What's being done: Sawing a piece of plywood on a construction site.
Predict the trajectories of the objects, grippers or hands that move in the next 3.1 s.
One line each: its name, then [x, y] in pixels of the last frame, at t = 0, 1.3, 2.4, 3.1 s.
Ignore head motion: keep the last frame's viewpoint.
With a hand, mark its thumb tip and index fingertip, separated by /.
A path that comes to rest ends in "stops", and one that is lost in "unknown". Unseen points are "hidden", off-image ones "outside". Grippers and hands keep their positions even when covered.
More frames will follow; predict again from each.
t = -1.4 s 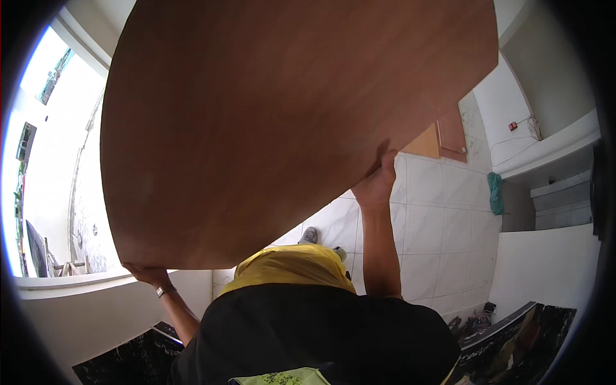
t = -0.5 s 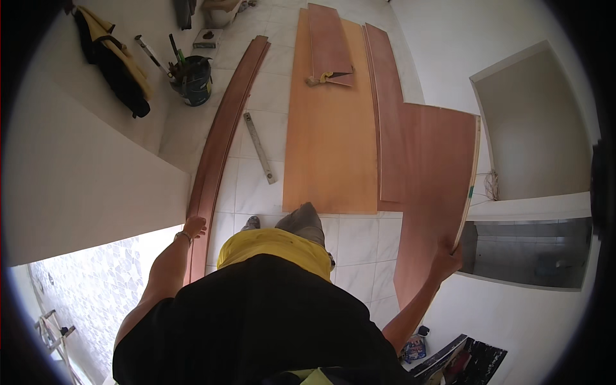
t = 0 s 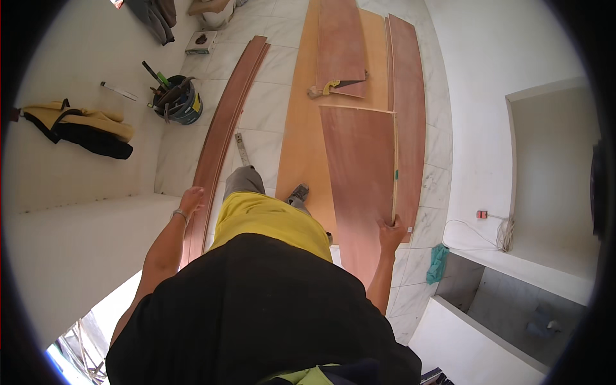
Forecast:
reddish-brown plywood panel: [364, 188] outside [330, 37] [327, 59]
yellow-handled hand saw: [338, 84] [338, 84] [338, 84] [316, 123]
left hand: [202, 189]/[203, 190] outside [353, 53]/[353, 51] [351, 79]/[353, 77]
right hand: [379, 219]/[386, 217] [293, 22]/[297, 29] [310, 82]/[312, 86] [300, 127]/[304, 131]

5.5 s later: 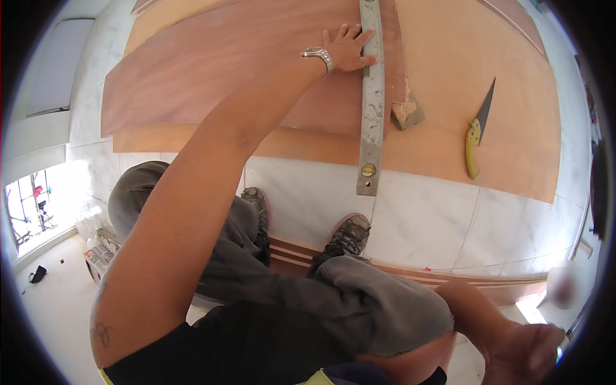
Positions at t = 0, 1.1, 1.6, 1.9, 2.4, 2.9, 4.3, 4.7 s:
grey metal spirit level: [372, 96] [352, 93] [352, 93] [347, 95] [360, 88] [355, 91] [361, 88] [361, 88]
yellow pencil: hidden [394, 165] [393, 163] [398, 164] [398, 150] [395, 139] stops
left hand: [377, 62]/[371, 31] outside [390, 4]/[387, 3] [404, 87]/[414, 79] [376, 36]/[367, 10] unknown

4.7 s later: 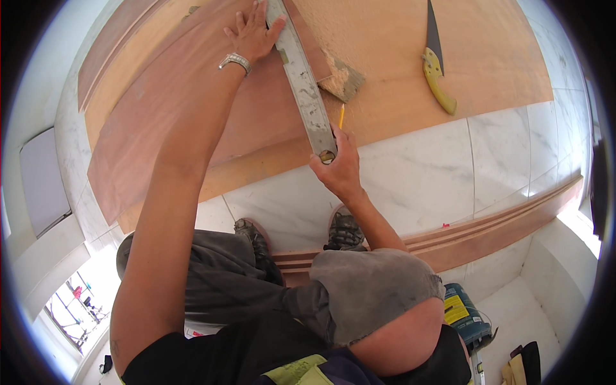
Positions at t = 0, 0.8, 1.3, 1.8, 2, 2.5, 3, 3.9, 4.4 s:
yellow pencil: [342, 117] [340, 117] [341, 116] outside outside [291, 3] [460, 58] hidden hidden
right hand: [317, 155]/[332, 125] [313, 155]/[331, 124] [317, 153]/[334, 124] outside outside [297, 5]/[301, 7] [466, 91]/[455, 66] unknown

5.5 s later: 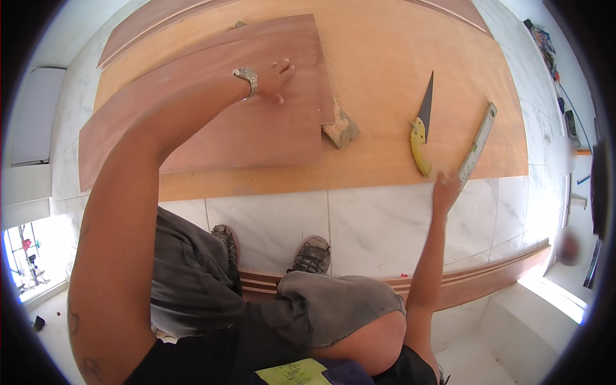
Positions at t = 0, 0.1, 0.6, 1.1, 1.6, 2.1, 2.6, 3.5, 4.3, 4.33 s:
reddish-brown plywood panel: [214, 117] [214, 117] [210, 144] [225, 75] [218, 54] [235, 28] [247, 53] [244, 69] [193, 37] [188, 37]
yellow-handled hand saw: [421, 125] [421, 125] [421, 125] [421, 125] [421, 125] [421, 125] [418, 126] [521, 275] [452, 291] [452, 288]
left hand: [279, 102]/[292, 67] [279, 103]/[292, 67] [272, 55]/[266, 45] outside outside outside [357, 1]/outside [361, 6]/outside [359, 8]/outside [359, 8]/outside
right hand: [439, 171]/[449, 169] [387, 159]/[384, 157] [292, 213]/[295, 211] [353, 117]/[357, 112] [338, 86]/[345, 81] [351, 101]/[358, 90] [407, 150]/[420, 141] [481, 284]/[499, 274] [398, 305]/[438, 311] [395, 306]/[433, 311]

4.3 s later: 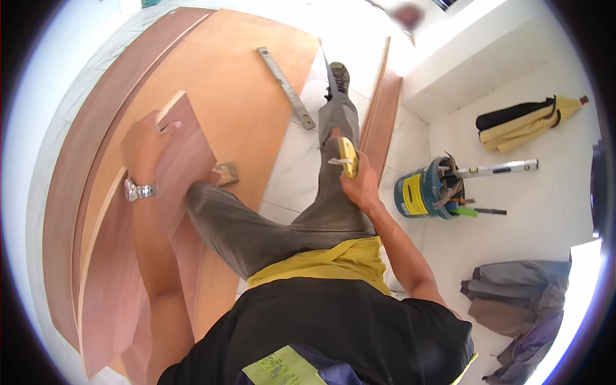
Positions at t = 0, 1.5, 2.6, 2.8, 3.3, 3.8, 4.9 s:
reddish-brown plywood panel: [130, 231] [148, 211] [144, 205] [143, 202] [146, 201] [146, 204] [112, 218]
yellow-handled hand saw: [344, 141] [229, 114] [219, 123] [212, 121] [195, 116] [176, 99] [165, 87]
left hand: [176, 124]/[157, 121] [161, 98]/[152, 109] [146, 86]/[138, 99] [146, 87]/[137, 95] [144, 86]/[138, 98] [147, 83]/[141, 97] [148, 84]/[143, 95]
right hand: [344, 178]/[357, 155] [251, 128]/[234, 135] [239, 132]/[226, 142] [232, 134]/[220, 137] [211, 131]/[201, 124] [193, 115]/[185, 112] [181, 102]/[176, 96]

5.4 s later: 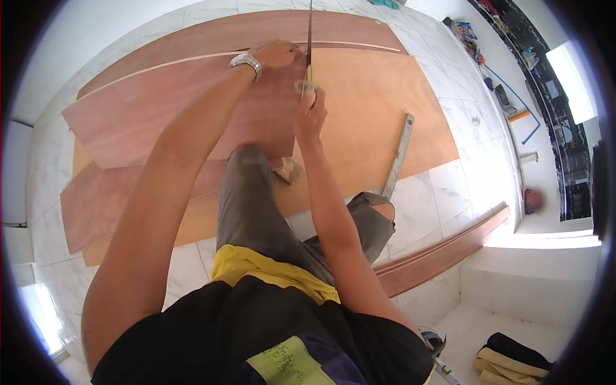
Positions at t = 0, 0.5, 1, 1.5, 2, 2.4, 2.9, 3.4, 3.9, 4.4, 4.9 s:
yellow-handled hand saw: [309, 69] [309, 122] [304, 95] [306, 81] [307, 67] [308, 68] [308, 124] [305, 146] [309, 128] [306, 83] [304, 61]
right hand: [310, 99]/[308, 92] [309, 140]/[306, 136] [302, 123]/[303, 114] [301, 111]/[301, 106] [306, 97]/[303, 94] [308, 95]/[307, 92] [312, 142]/[310, 136] [306, 160]/[306, 152] [311, 145]/[308, 146] [306, 112]/[305, 111] [302, 86]/[302, 85]

